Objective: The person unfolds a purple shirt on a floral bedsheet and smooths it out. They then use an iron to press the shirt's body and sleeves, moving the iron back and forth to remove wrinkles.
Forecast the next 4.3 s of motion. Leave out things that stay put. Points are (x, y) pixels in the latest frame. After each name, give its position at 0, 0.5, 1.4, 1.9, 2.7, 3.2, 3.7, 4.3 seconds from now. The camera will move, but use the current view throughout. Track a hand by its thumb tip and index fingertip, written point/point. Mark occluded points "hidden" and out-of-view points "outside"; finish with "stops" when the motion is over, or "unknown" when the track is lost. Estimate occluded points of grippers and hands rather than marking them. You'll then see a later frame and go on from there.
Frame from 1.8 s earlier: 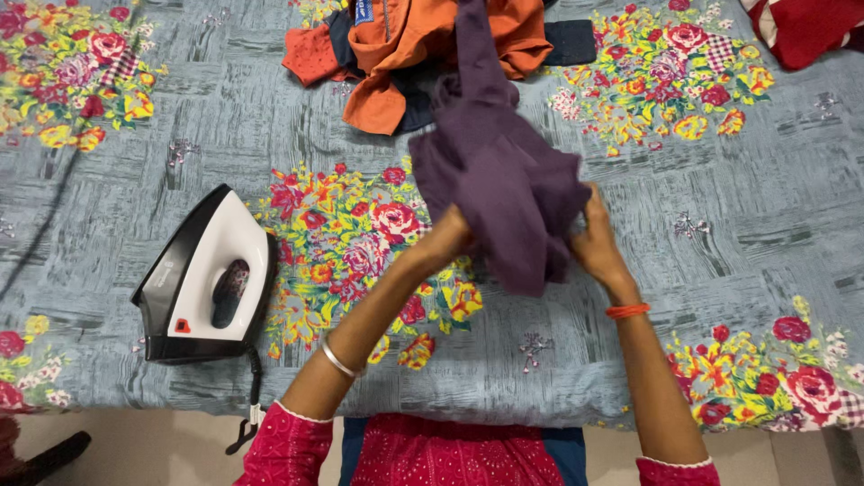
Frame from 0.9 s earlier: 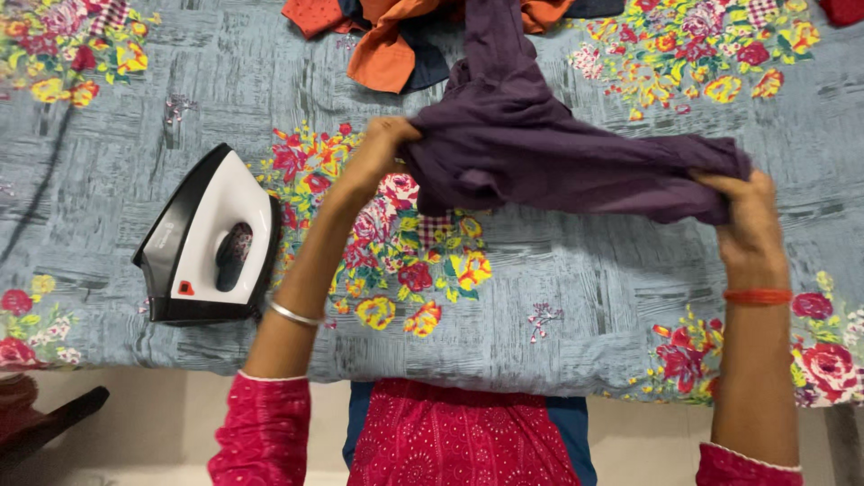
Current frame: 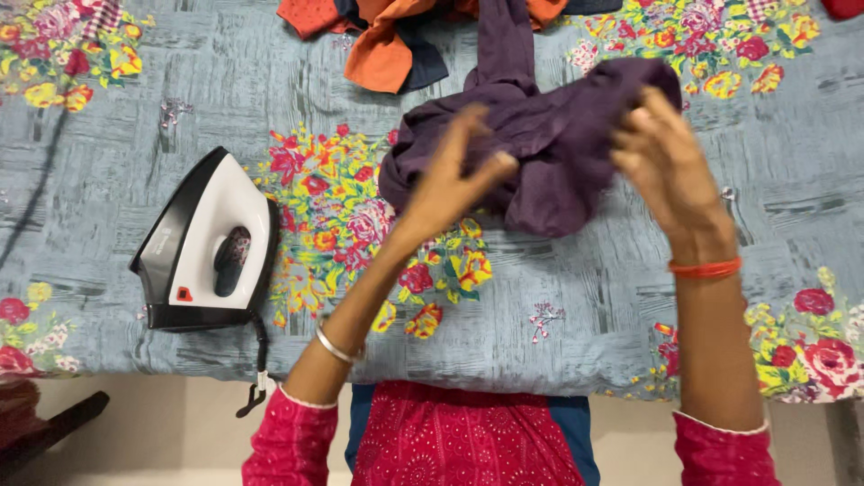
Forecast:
purple button-up shirt: (527, 142) (463, 162) (500, 150) (616, 140) (608, 182) (551, 193) (543, 195) (526, 132)
left hand: (496, 162)/(463, 107) (407, 194)/(427, 187) (470, 186)/(456, 168) (477, 82)/(498, 69) (533, 192)/(539, 180) (422, 154)/(436, 148) (431, 145)/(433, 140) (423, 182)/(374, 161)
right hand: (637, 113)/(629, 103) (580, 137)/(566, 104) (570, 130)/(574, 127) (788, 53)/(773, 56) (689, 169)/(704, 163) (670, 171)/(669, 163) (727, 147)/(723, 149) (545, 213)/(562, 180)

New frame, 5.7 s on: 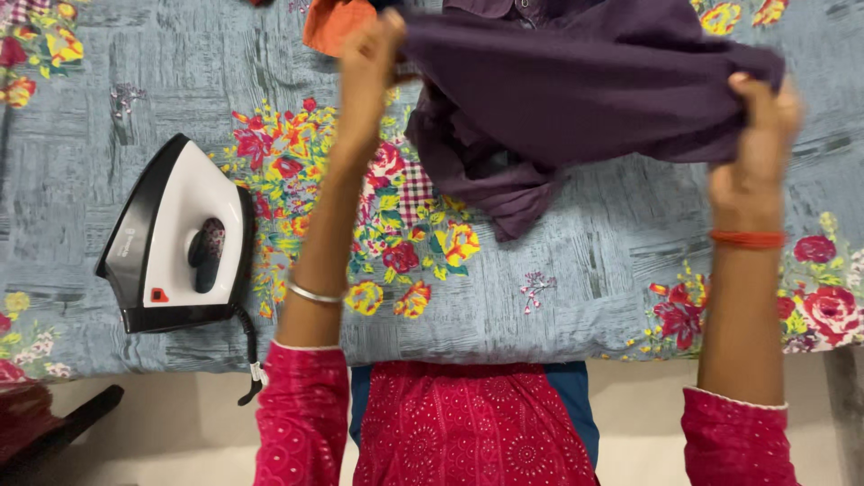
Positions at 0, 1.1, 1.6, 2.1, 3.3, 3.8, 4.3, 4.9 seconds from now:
purple button-up shirt: (560, 97) (529, 96) (539, 107) (529, 110) (551, 87) (536, 72) (468, 16) (518, 34)
left hand: (394, 30)/(405, 46) (361, 74)/(419, 56) (379, 88)/(424, 76) (481, 159)/(518, 158) (480, 152)/(448, 80) (453, 123)/(442, 92) (378, 67)/(352, 3) (455, 49)/(470, 46)
right hand: (737, 80)/(741, 69) (494, 178)/(505, 141) (676, 117)/(690, 96) (559, 169)/(543, 164) (722, 99)/(742, 72) (563, 136)/(577, 108) (647, 55)/(660, 24) (752, 149)/(785, 116)

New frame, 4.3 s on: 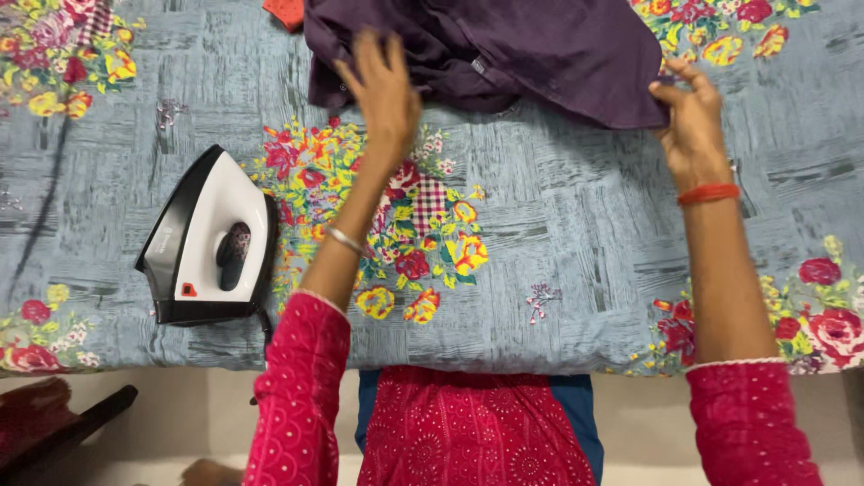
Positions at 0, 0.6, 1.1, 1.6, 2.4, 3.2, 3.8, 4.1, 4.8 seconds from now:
purple button-up shirt: (493, 47) (539, 65) (535, 110) (538, 110) (526, 111) (512, 152) (500, 168) (510, 195) (486, 193)
left hand: (407, 90)/(387, 32) (480, 76)/(493, 73) (467, 140)/(445, 127) (474, 112)/(461, 79) (363, 153)/(382, 142) (444, 203)/(457, 180) (627, 296)/(622, 236) (442, 217)/(402, 181) (349, 215)/(353, 193)
right hand: (661, 87)/(673, 59) (763, 179)/(795, 149) (712, 198)/(729, 177) (673, 204)/(720, 179) (761, 175)/(778, 155) (611, 228)/(646, 191) (567, 244)/(586, 223) (673, 282)/(686, 268) (583, 241)/(589, 215)

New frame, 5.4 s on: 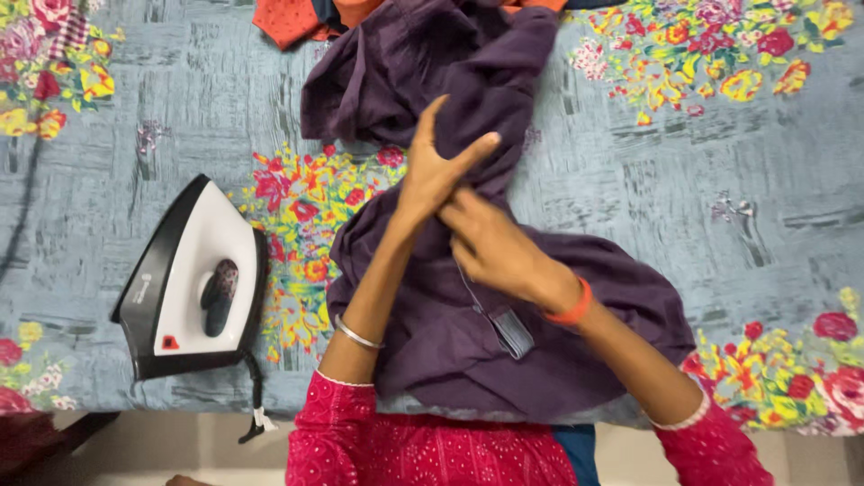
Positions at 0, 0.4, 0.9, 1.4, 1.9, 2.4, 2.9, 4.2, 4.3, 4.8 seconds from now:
purple button-up shirt: (479, 223) (476, 206) (492, 213) (488, 210) (527, 214) (526, 213) (514, 195) (496, 217) (497, 211) (486, 228)
left hand: (481, 150)/(451, 112) (418, 167)/(416, 148) (419, 154)/(427, 137) (426, 149)/(420, 131) (511, 183)/(516, 162) (519, 154)/(492, 97) (361, 5)/(376, 11) (388, 72)/(388, 75) (370, 58)/(379, 50) (475, 127)/(456, 126)
right hand: (474, 227)/(449, 198) (519, 142)/(528, 91) (793, 40)/(782, 43) (660, 126)/(671, 109) (576, 121)/(578, 108) (602, 96)/(571, 86) (724, 67)/(688, 53) (639, 65)/(646, 56) (685, 40)/(697, 27) (464, 204)/(465, 168)

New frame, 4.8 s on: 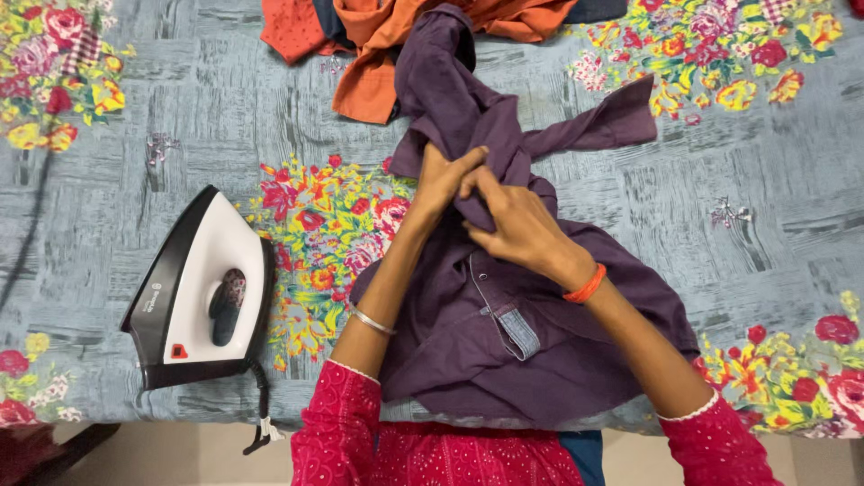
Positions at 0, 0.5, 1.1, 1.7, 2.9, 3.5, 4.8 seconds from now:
purple button-up shirt: (493, 243) (507, 240) (501, 241) (503, 240) (502, 231) (505, 226) (507, 162)
left hand: (483, 147)/(464, 146) (442, 142)/(442, 140) (452, 86)/(465, 94) (455, 161)/(444, 135) (403, 173)/(380, 102) (380, 90)/(379, 86) outside
right hand: (474, 218)/(476, 184) (568, 150)/(567, 128) (565, 130)/(596, 79) (548, 121)/(557, 108) (550, 124)/(557, 133) (574, 118)/(575, 99) outside

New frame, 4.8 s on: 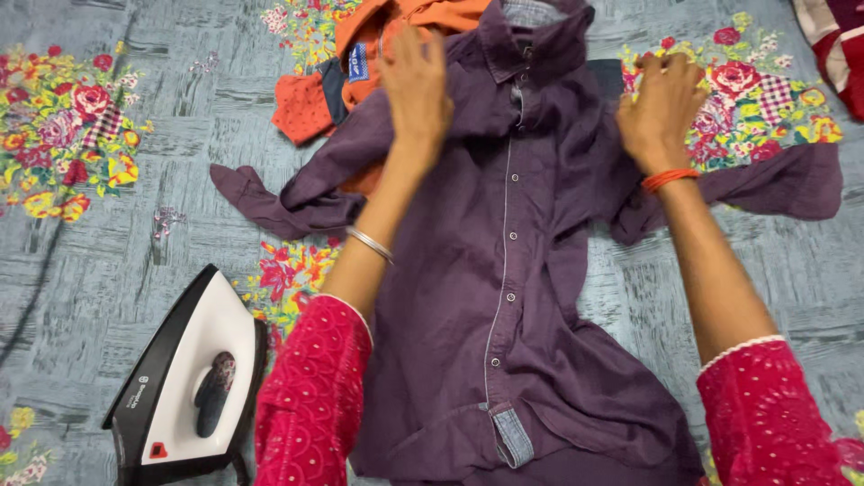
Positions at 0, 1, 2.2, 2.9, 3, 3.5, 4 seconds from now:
purple button-up shirt: (499, 257) (495, 254) (487, 293) (487, 303) (503, 306) (508, 320) (501, 337)
left hand: (426, 83)/(429, 41) (499, 23)/(482, 14) (435, 349)/(422, 318) (386, 370)/(388, 363) (374, 369)/(381, 363) (331, 379)/(343, 362) (343, 473)/(345, 426)
right hand: (629, 93)/(642, 63) (584, 45)/(576, 44) (595, 350)/(603, 323) (636, 360)/(622, 355) (712, 359)/(688, 359) (719, 372)/(718, 371) (681, 440)/(679, 410)

